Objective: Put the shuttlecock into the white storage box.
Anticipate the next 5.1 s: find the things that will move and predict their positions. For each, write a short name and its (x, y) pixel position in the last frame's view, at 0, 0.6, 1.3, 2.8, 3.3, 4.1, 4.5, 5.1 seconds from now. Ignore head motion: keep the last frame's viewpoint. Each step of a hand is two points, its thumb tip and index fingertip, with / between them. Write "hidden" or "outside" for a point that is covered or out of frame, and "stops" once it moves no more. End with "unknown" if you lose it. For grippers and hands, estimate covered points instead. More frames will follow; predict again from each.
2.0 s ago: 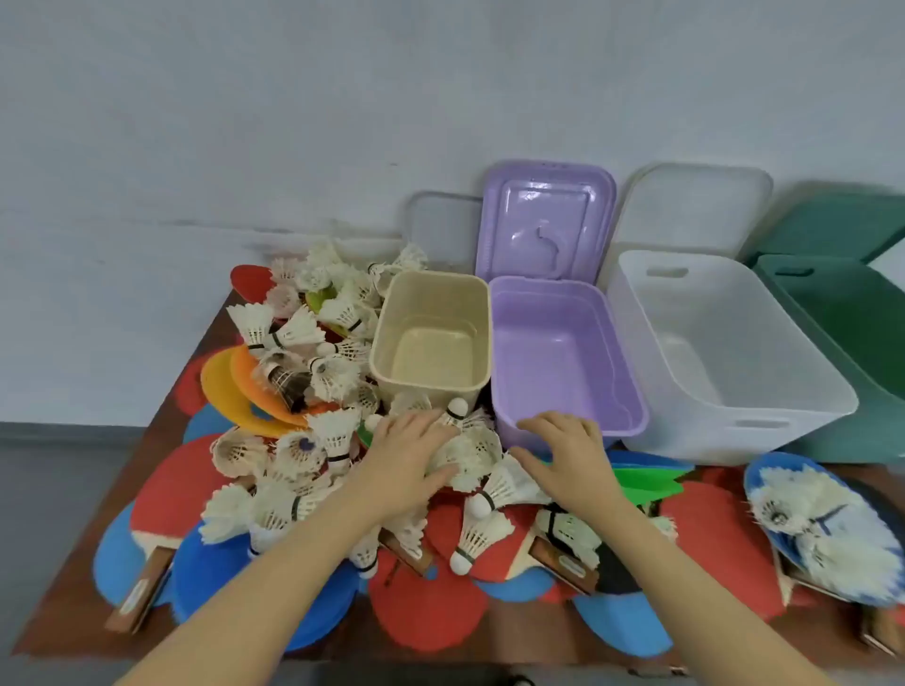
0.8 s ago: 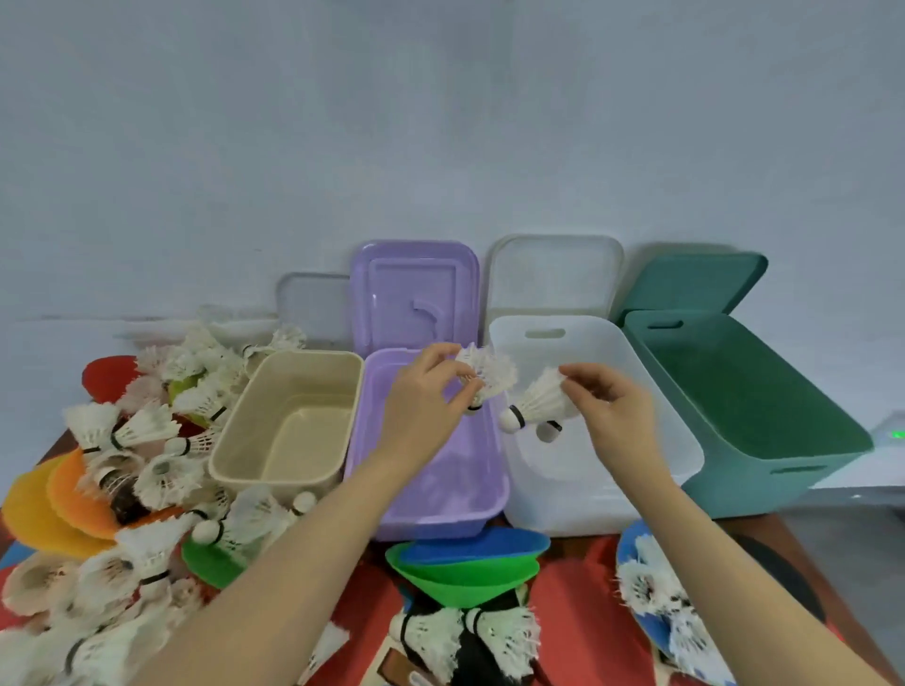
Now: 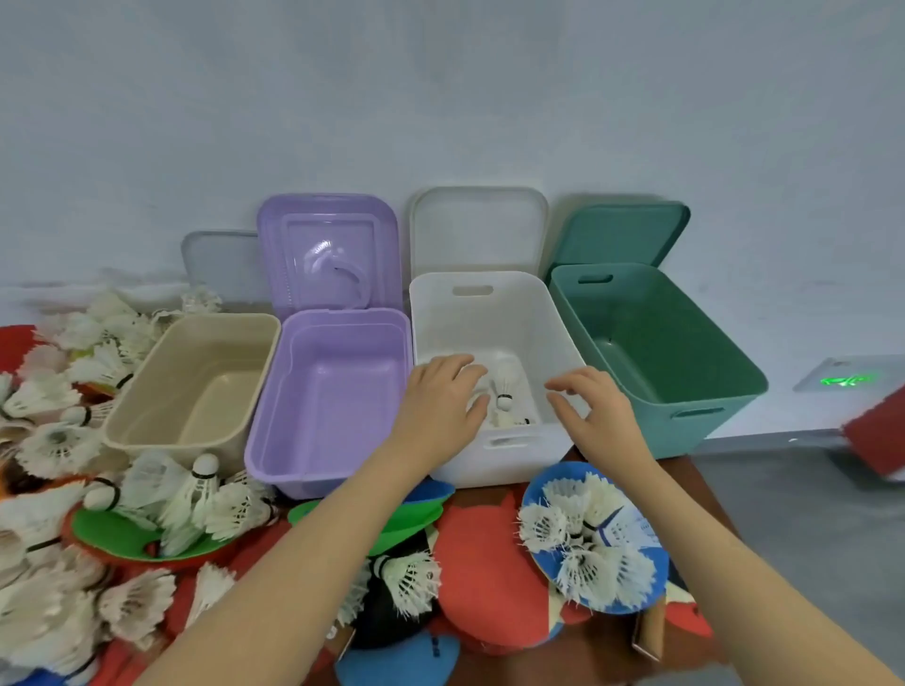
white shuttlecock: (491, 361) (521, 404) stops
white shuttlecock: (543, 526) (543, 526) (582, 524) (521, 424) (521, 424) hidden hidden hidden
white shuttlecock: (585, 573) (585, 573) (630, 524) (559, 416) (559, 416) hidden hidden hidden
white shuttlecock: hidden hidden hidden (557, 528) (575, 459) hidden hidden hidden
white shuttlecock with blue band: (624, 528) (624, 528) hidden (621, 533) (638, 464) (523, 408) stops
left hand: (483, 398)/(478, 380) (562, 545)/(555, 509) (583, 501)/(578, 498) (569, 526)/(554, 499) (576, 466)/(569, 465) (494, 368)/(487, 342) (578, 475)/(571, 462) (575, 515)/(572, 515)
right hand: (553, 397)/(545, 388) (599, 564)/(593, 538) (643, 507)/(638, 510) (641, 523)/(631, 499) (654, 473)/(643, 455) (575, 368)/(566, 347) (630, 471)/(621, 457) (629, 516)/(624, 515)

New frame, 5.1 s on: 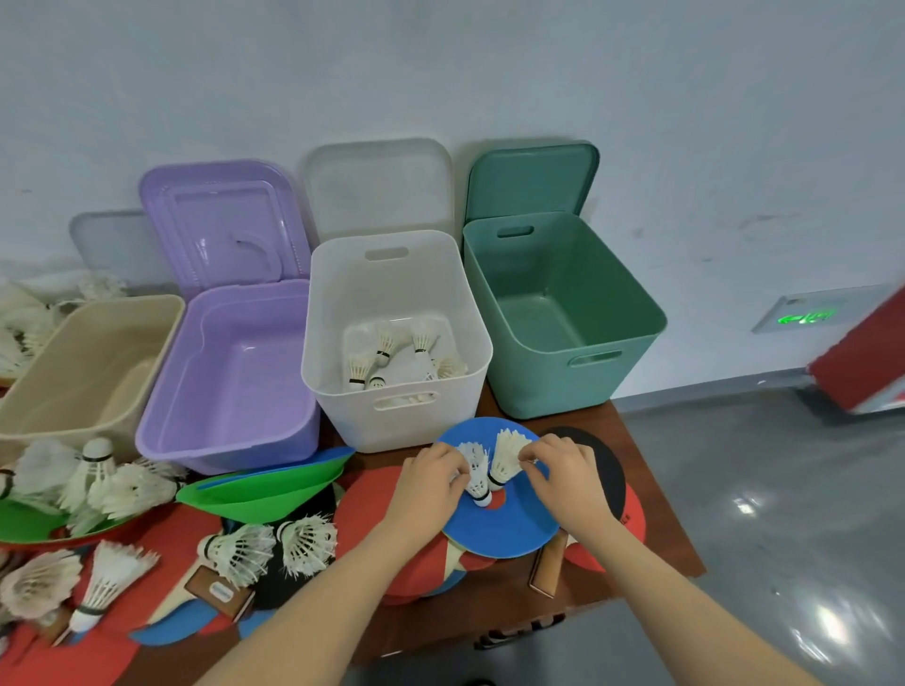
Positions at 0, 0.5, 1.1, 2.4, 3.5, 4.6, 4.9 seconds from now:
white shuttlecock: (475, 471) (432, 360) hidden hidden hidden hidden hidden
white shuttlecock: (508, 455) (481, 349) hidden hidden hidden hidden hidden
white shuttlecock: (238, 550) (238, 550) (238, 550) (191, 571) (210, 378) hidden hidden
white shuttlecock: (305, 542) (305, 542) (305, 542) (293, 543) (332, 373) hidden hidden
left hand: (468, 466)/(467, 466) (415, 361)/(413, 364) (348, 318)/(347, 297) (229, 579)/(235, 530) (262, 392)/(250, 353) (175, 364)/(187, 347) (23, 449)/(53, 429)
right hand: (526, 463)/(521, 463) (508, 358)/(506, 361) (442, 301)/(431, 281) (284, 562)/(311, 505) (330, 388)/(344, 350) (258, 355)/(265, 336) (123, 432)/(138, 404)

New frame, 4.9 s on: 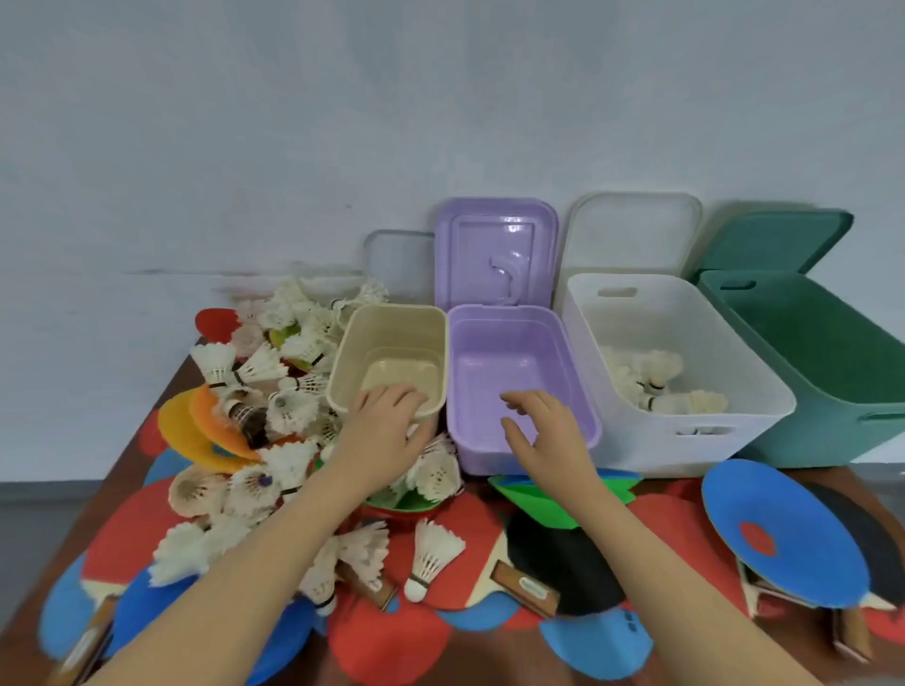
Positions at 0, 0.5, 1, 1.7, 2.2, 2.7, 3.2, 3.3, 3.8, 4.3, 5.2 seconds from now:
white shuttlecock: (431, 556) (431, 556) (431, 556) (438, 493) (581, 339) hidden hidden hidden hidden hidden hidden
white shuttlecock: (436, 474) (436, 474) (475, 470) (518, 454) (662, 342) hidden hidden hidden hidden hidden hidden
white shuttlecock: (290, 465) (290, 465) (290, 465) (290, 465) (290, 465) (290, 465) (290, 465) (290, 465) (294, 457) (298, 448) (621, 320)
white shuttlecock: (402, 462) (402, 462) (402, 462) (402, 462) (402, 462) (402, 462) (402, 462) (402, 462) (402, 462) (404, 475) (657, 339)
left hand: (427, 422)/(421, 409) (352, 540)/(352, 514) (406, 570)/(412, 528) (440, 497)/(438, 496) (590, 346)/(580, 346) (649, 348)/(637, 331) (539, 356)/(524, 341) (491, 378)/(478, 366) (303, 461)/(295, 434) (280, 453)/(282, 452) (615, 333)/(617, 330)
right hand: (505, 419)/(501, 398) (435, 504)/(445, 461) (474, 494)/(487, 461) (515, 479)/(530, 448) (664, 363)/(680, 337) (717, 350)/(719, 323) (608, 360)/(597, 339) (567, 372)/(556, 352) (402, 460)/(401, 429) (404, 463)/(396, 449) (684, 343)/(682, 329)

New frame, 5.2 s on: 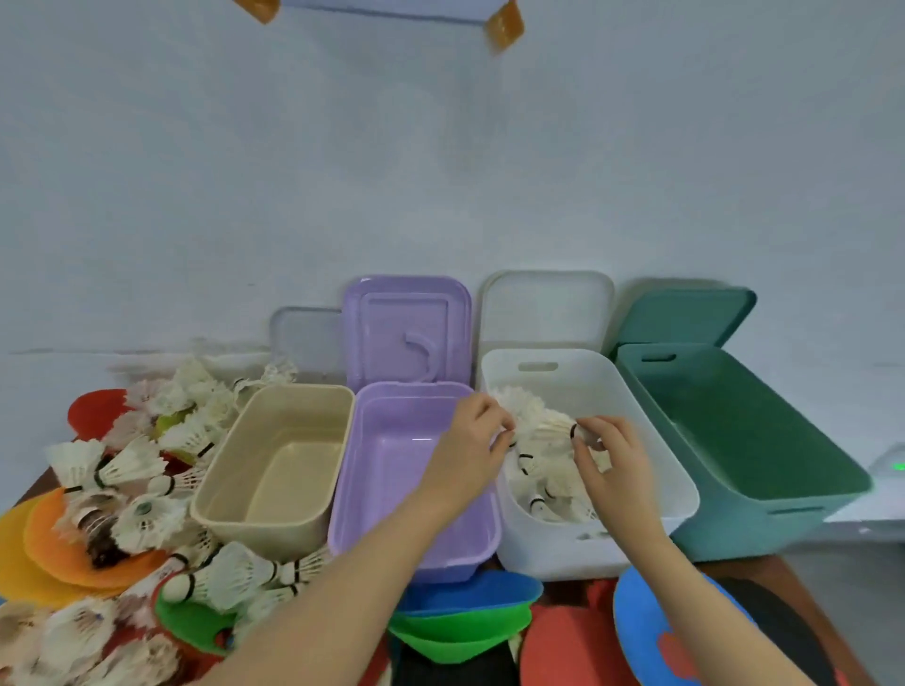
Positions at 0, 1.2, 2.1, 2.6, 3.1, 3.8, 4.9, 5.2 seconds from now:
white shuttlecock: (191, 586) hidden (208, 584) (232, 509) (510, 416) hidden hidden hidden
white shuttlecock: (238, 573) (238, 573) (256, 573) (328, 527) (565, 429) hidden hidden hidden
left hand: (503, 430)/(505, 428) (213, 550)/(224, 522) (187, 579)/(203, 554) (209, 526)/(226, 504) (487, 428)/(494, 420) (484, 432)/(483, 414) (91, 664)/(126, 636) outside/(127, 669)
right hand: (577, 440)/(575, 423) (308, 540)/(308, 516) (224, 615)/(266, 546) (307, 558)/(335, 511) (556, 446)/(580, 412) (556, 430)/(558, 406) (168, 647)/(186, 612) outside/(159, 670)

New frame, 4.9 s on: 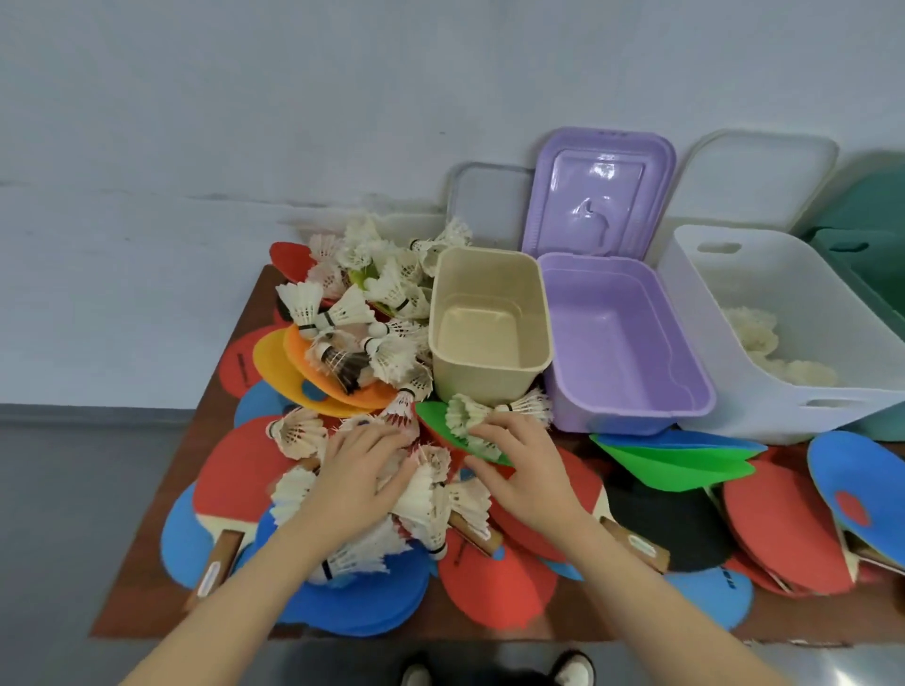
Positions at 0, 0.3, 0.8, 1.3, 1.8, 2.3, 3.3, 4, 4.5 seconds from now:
white shuttlecock: (419, 495) (417, 523) (412, 502) (385, 482) (459, 379) (758, 302) hidden hidden hidden
white shuttlecock: (431, 526) (431, 526) (431, 526) (426, 523) (515, 419) (788, 336) hidden hidden hidden
white shuttlecock: (468, 502) (472, 500) (468, 490) (468, 499) (468, 509) (468, 509) (468, 509) (468, 509) (480, 537)
white shuttlecock: hidden hidden hidden hidden hidden hidden hidden (351, 493) (386, 503)
left hand: (419, 458)/(415, 444) (433, 522)/(425, 467) (418, 519)/(405, 481) (394, 497)/(369, 464) (471, 394)/(440, 355) (742, 321)/(714, 288) (669, 380)/(640, 361) (395, 560)/(375, 511) (393, 551)/(395, 545)
right hand: (469, 453)/(470, 430) (462, 485)/(463, 469) (456, 542)/(452, 515) (442, 528)/(441, 522) (546, 436)/(542, 435) (821, 353)/(824, 348) (744, 386)/(724, 370) (477, 524)/(481, 475) (503, 533)/(491, 521)

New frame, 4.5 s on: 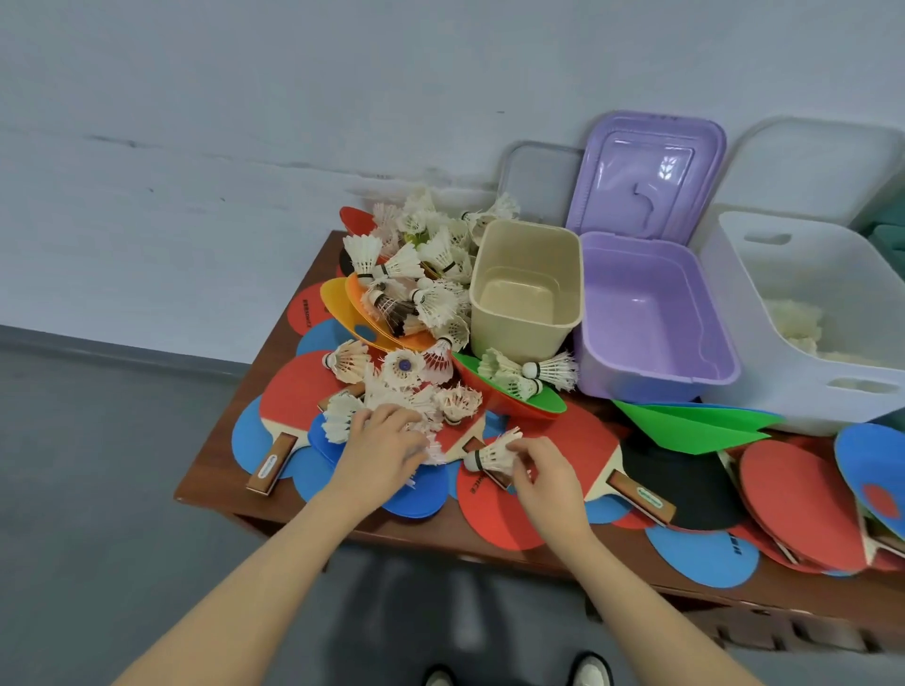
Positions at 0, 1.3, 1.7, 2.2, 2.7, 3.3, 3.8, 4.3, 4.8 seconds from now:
white shuttlecock: (495, 455) outside hidden hidden hidden hidden hidden hidden hidden
white shuttlecock: (417, 421) (855, 277) hidden hidden hidden hidden hidden hidden hidden
white shuttlecock: hidden (490, 427) (490, 427) (490, 427) (490, 427) (489, 426) (478, 424) (592, 358) (885, 280)
white shuttlecock: hidden hidden hidden (387, 410) (387, 410) (387, 410) (387, 398) (537, 334) (807, 278)
left hand: (419, 463)/(421, 457) (853, 288)/(830, 294) (808, 317)/(781, 307) (646, 315)/(636, 302) (426, 386)/(422, 373) (407, 467)/(413, 433) (395, 427)/(397, 424) (532, 329)/(530, 331) (805, 267)/(804, 268)
right hand: (516, 461)/(507, 449) outside (858, 340)/(846, 326) (735, 333)/(712, 324) (521, 411)/(517, 412) (502, 442)/(496, 430) (484, 438)/(479, 431) (612, 365)/(609, 362) (894, 298)/(891, 288)

